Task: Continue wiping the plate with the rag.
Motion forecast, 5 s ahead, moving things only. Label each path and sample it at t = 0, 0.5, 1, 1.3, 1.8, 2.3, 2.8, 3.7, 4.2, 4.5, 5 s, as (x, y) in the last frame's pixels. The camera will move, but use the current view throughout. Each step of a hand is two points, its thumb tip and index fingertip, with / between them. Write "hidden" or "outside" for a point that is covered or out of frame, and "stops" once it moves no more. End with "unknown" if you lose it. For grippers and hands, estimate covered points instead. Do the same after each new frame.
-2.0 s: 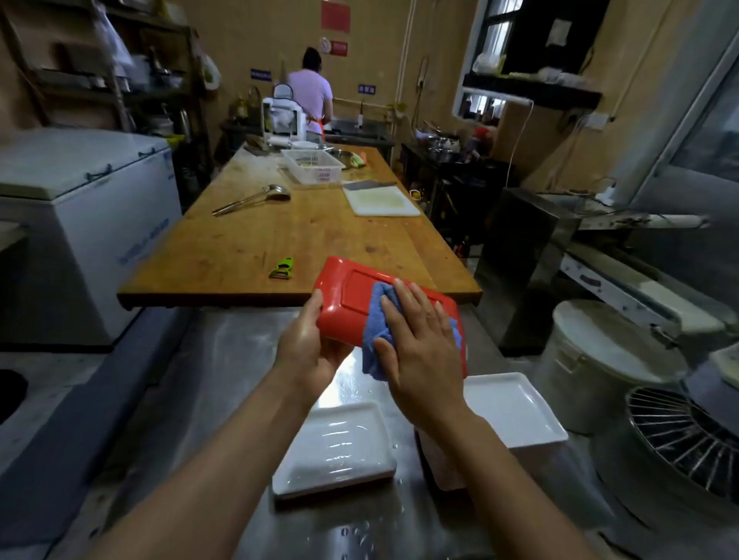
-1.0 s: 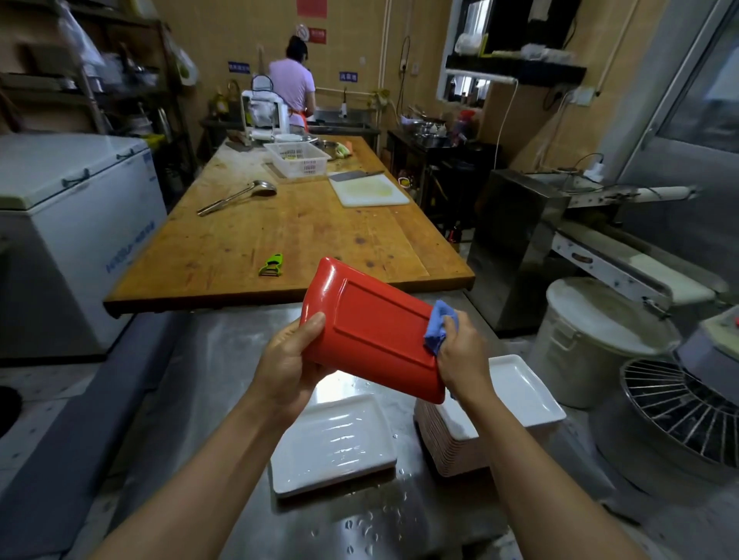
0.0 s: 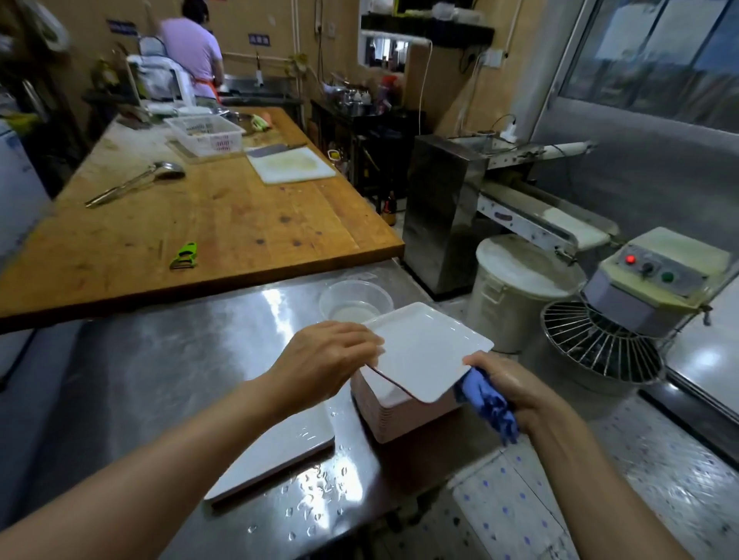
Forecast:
blue rag: (488, 403) (463, 409) (448, 407) (342, 398) (298, 416) (271, 401) (213, 435) (282, 438) (272, 402) (229, 436) (316, 414)
left hand: (366, 360)/(375, 359) (301, 383)/(312, 363) (278, 403)/(285, 388) (239, 418)/(242, 395) (211, 469)/(195, 435) (207, 470)/(198, 442) (211, 473)/(205, 439) (195, 461)/(196, 438) (199, 461)/(196, 436) (212, 448)/(198, 437) (193, 462)/(191, 441)
right hand: (462, 362)/(456, 377) (457, 383)/(458, 395) (439, 363)/(440, 380) (348, 382)/(350, 370) (309, 430)/(309, 414) (274, 405)/(278, 386) (217, 437)/(208, 431) (284, 453)/(284, 459) (278, 417)/(271, 403) (238, 456)/(224, 449) (309, 431)/(301, 426)

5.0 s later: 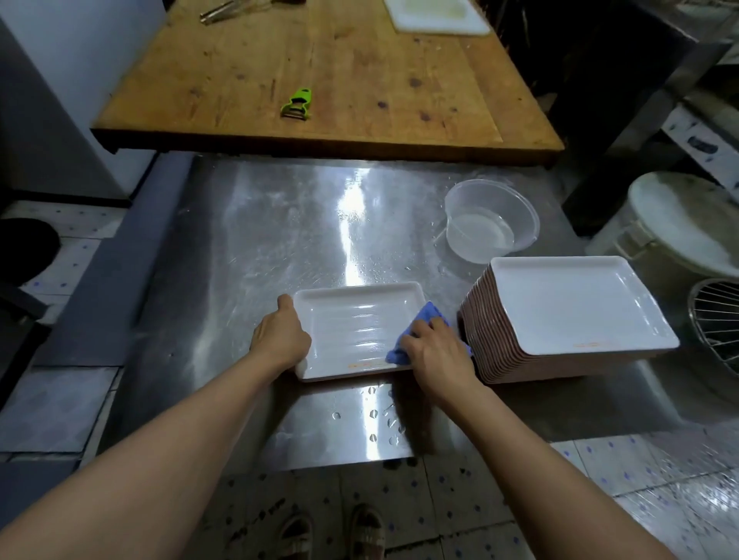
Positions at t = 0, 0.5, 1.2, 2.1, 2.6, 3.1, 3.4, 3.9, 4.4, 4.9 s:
blue rag: (421, 327) (434, 323) (467, 297) (462, 76) (516, 50) (491, 131) (530, 164) (628, 130) (560, 137) (447, 111)
red and white rectangular plate: (363, 330) (364, 328) (378, 303) (441, 270) (451, 217) (426, 125) (448, 106) (505, 137) (453, 103) (504, 141)
left hand: (287, 332)/(287, 310) (375, 370)/(362, 359) (368, 307)/(364, 306) (402, 180)/(436, 185) (374, 174)/(408, 174) (336, 111)/(346, 99) (363, 104)/(376, 89) outside/(414, 44) (317, 54)/(342, 62) (365, 79)/(423, 91)
right hand: (411, 343)/(400, 332) (459, 339)/(443, 327) (485, 310)/(468, 297) (456, 85)/(446, 43) (561, 34)/(529, 18) (505, 125)/(533, 58) (525, 153)/(552, 110) (615, 129)/(633, 73) (556, 166)/(553, 98) (413, 164)/(406, 80)

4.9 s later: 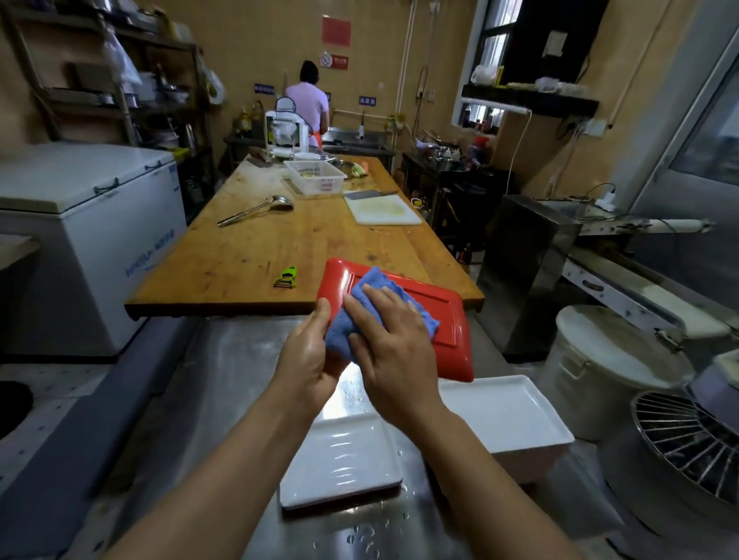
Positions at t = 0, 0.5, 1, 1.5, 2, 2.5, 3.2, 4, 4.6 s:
blue rag: (367, 308) (413, 316) (495, 334) (577, 429) (588, 470) (554, 477) (523, 468) (376, 429) (363, 423)
red and white rectangular plate: (395, 320) (383, 335) (416, 357) (499, 369) (529, 407) (510, 420) (499, 412) stops
left hand: (329, 295)/(358, 296) (331, 318)/(347, 314) (363, 344)/(375, 332) (464, 389)/(477, 382) (475, 404)/(482, 402) (435, 392)/(445, 376) (408, 398)/(415, 385) (293, 446)/(279, 427) (283, 480)/(279, 454)
right hand: (353, 333)/(348, 296) (422, 315)/(422, 290) (497, 330)/(490, 327) (566, 376)/(544, 407) (564, 425)/(568, 447) (542, 441)/(542, 463) (522, 427)/(523, 448) (381, 435)/(381, 417) (374, 412)/(379, 415)

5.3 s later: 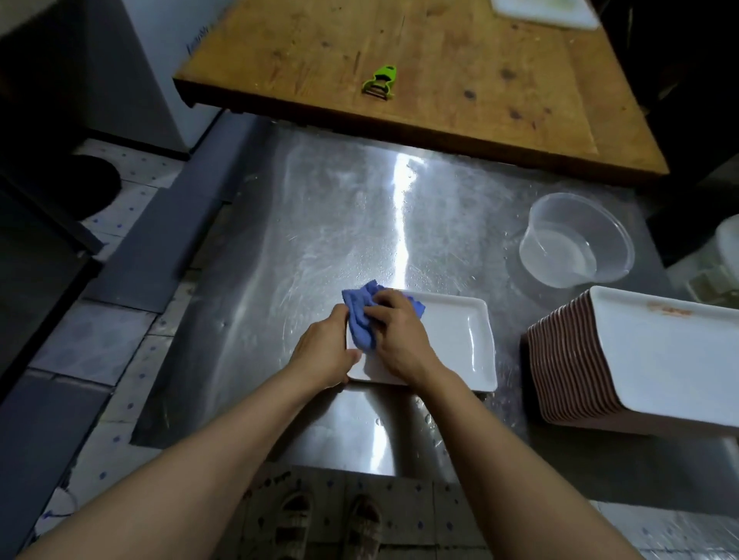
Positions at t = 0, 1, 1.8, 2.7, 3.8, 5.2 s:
blue rag: (365, 309) (448, 355) (442, 361) (495, 358) (595, 170) (679, 231)
red and white rectangular plate: (420, 341) (415, 342) (415, 342) (412, 340) (511, 321) (565, 177)
left hand: (354, 349)/(351, 323) (346, 331)/(346, 316) (342, 330)/(340, 312) (417, 376)/(412, 383) (478, 255)/(507, 274) (503, 147)/(524, 152)
right hand: (374, 323)/(365, 321) (462, 378)/(454, 371) (460, 382)/(443, 377) (521, 375)/(510, 351) (623, 171)/(610, 116) (690, 219)/(723, 172)

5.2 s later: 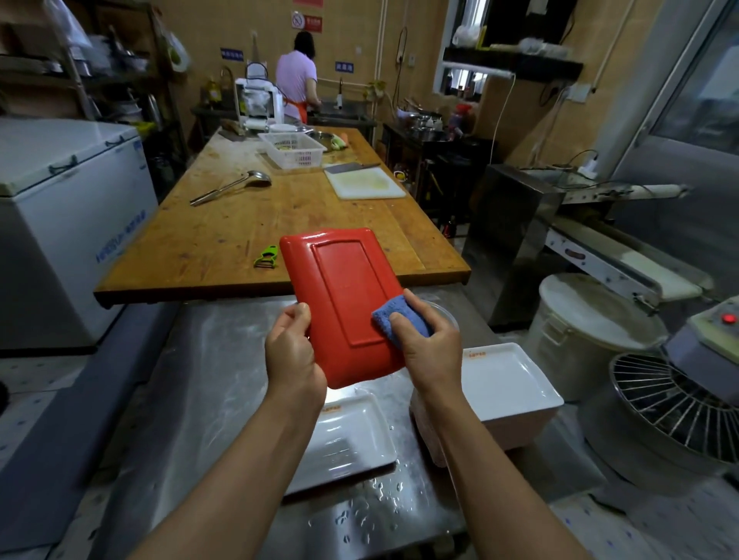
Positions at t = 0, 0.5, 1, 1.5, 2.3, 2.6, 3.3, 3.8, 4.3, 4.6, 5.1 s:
blue rag: (396, 318) (430, 305) (413, 306) (389, 307) (394, 303) (419, 314) (496, 370) (575, 438) (540, 454) (517, 446) (497, 429)
red and white rectangular plate: (346, 306) (362, 317) (353, 317) (366, 305) (358, 323) (359, 325) (397, 316) (489, 374) (501, 389) (494, 387) (490, 380)
left hand: (308, 302)/(312, 304) (290, 262)/(318, 279) (289, 292)/(301, 295) (306, 294)/(324, 295) (294, 318)/(312, 311) (293, 321)/(309, 317) (368, 346)/(364, 341) (451, 388)/(459, 391) (389, 389)/(397, 366) (373, 391)/(378, 377) (353, 400)/(358, 387)
right hand: (392, 313)/(403, 289) (419, 304)/(417, 281) (417, 314)/(406, 291) (375, 337)/(372, 307) (394, 302)/(397, 273) (425, 314)/(433, 292) (491, 359)/(482, 347) (539, 386)/(547, 416) (535, 417)/(545, 433) (521, 403)/(521, 430) (507, 390)/(503, 411)

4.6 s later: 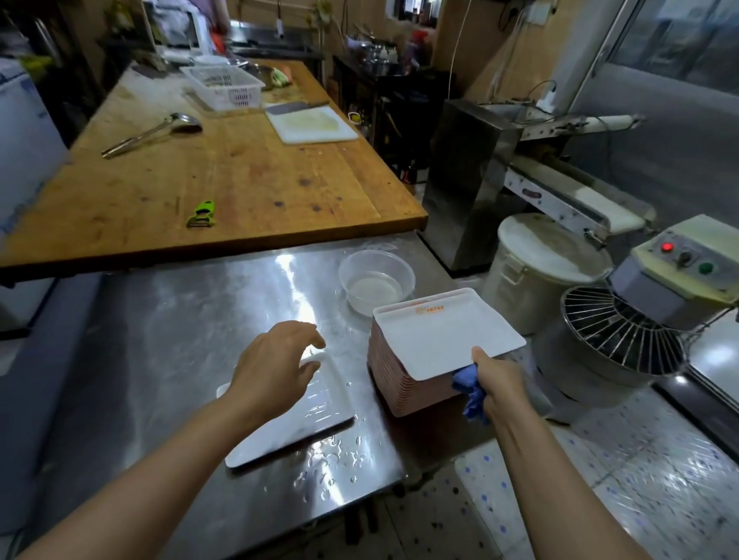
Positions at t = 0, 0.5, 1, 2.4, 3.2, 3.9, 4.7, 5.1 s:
blue rag: (470, 390) (450, 377) (323, 374) (255, 379) (268, 433) (244, 421) (334, 387) (344, 384)
red and white rectangular plate: (292, 410) (292, 410) (283, 407) (289, 407) (293, 406) (292, 404) (288, 405) (284, 396)
left hand: (317, 355)/(322, 339) (296, 366)/(302, 352) (222, 417)/(215, 391) (225, 440)/(216, 422) (230, 442)/(224, 428) (220, 448)/(227, 432) (295, 437)/(286, 418) (278, 421)/(282, 418)
right hand: (473, 349)/(473, 374) (459, 338)/(456, 359) (331, 384)/(327, 365) (266, 371)/(270, 369) (283, 426)/(271, 424) (257, 434)/(241, 436) (357, 392)/(346, 385) (363, 389)/(354, 379)

